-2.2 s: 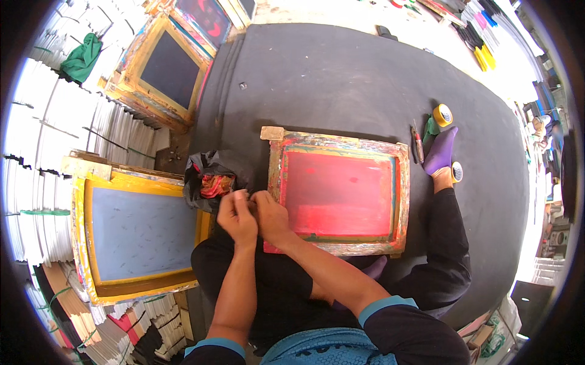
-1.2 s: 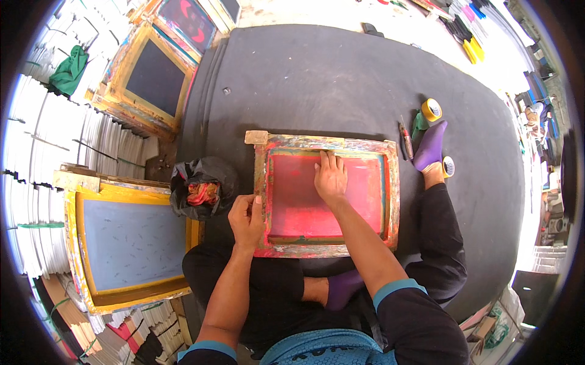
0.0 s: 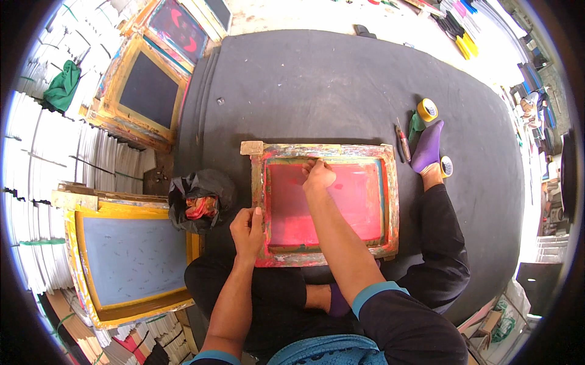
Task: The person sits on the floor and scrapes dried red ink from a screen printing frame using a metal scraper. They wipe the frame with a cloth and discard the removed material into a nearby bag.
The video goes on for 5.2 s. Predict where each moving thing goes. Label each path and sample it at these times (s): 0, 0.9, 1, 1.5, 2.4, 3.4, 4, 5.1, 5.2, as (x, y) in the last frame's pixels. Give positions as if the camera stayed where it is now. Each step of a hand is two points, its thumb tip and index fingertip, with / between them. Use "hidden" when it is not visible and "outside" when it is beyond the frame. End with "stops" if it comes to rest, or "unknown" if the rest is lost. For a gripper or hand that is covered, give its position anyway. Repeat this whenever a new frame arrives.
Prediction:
left hand: (258, 209)/(259, 214) (272, 216)/(266, 214) (272, 216)/(266, 213) (272, 216)/(266, 214) (264, 216)/(248, 206) (273, 224)/(253, 207) stops

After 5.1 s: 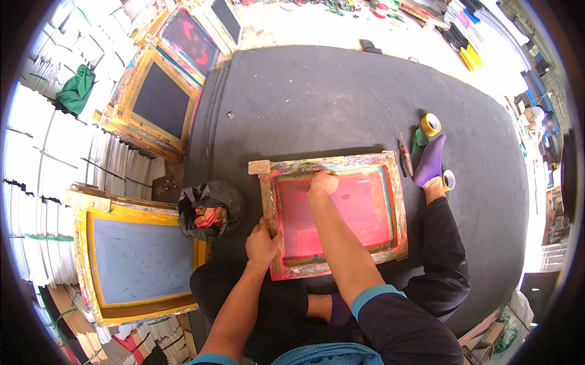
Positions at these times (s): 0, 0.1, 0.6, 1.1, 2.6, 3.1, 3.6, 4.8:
right hand: (326, 171)/(321, 173) (323, 170)/(319, 174) (332, 172)/(330, 174) (340, 183)/(343, 185) (326, 170)/(324, 169) stops

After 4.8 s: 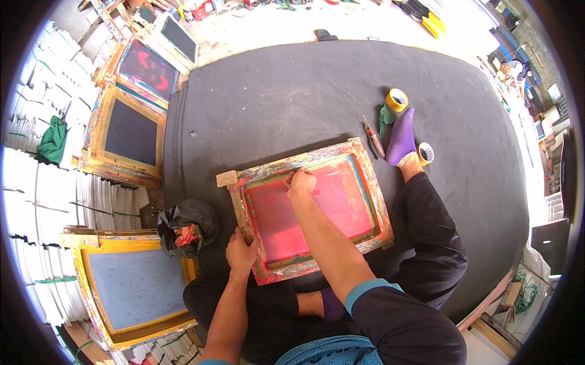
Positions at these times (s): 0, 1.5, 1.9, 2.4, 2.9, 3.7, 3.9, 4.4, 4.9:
ink-stained strip of tan tape: hidden hidden hidden hidden hidden (329, 171) (343, 174) (354, 166) (329, 189)
right hand: (301, 167)/(296, 170) (300, 168)/(300, 169) (306, 166)/(304, 172) (302, 166)/(303, 171) (299, 166)/(301, 170) (330, 178)/(334, 181) (347, 180)/(349, 181) (350, 173)/(351, 171) (384, 177)/(384, 179)

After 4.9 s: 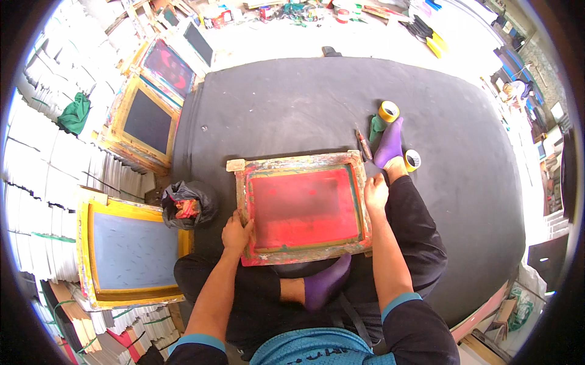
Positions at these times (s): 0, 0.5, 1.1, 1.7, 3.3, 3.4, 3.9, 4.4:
ink-stained strip of tan tape: (320, 182) (279, 204) (179, 207) hidden (190, 221) stops
left hand: (253, 221)/(237, 209) (269, 225)/(264, 208) (173, 209)/(172, 206) (188, 203)/(184, 205) (267, 222)/(263, 212) (267, 221)/(263, 212) unknown
right hand: (372, 178)/(374, 181) (287, 188)/(284, 191) (185, 208)/(187, 206) (241, 211)/(239, 207) (302, 173)/(301, 173) stops

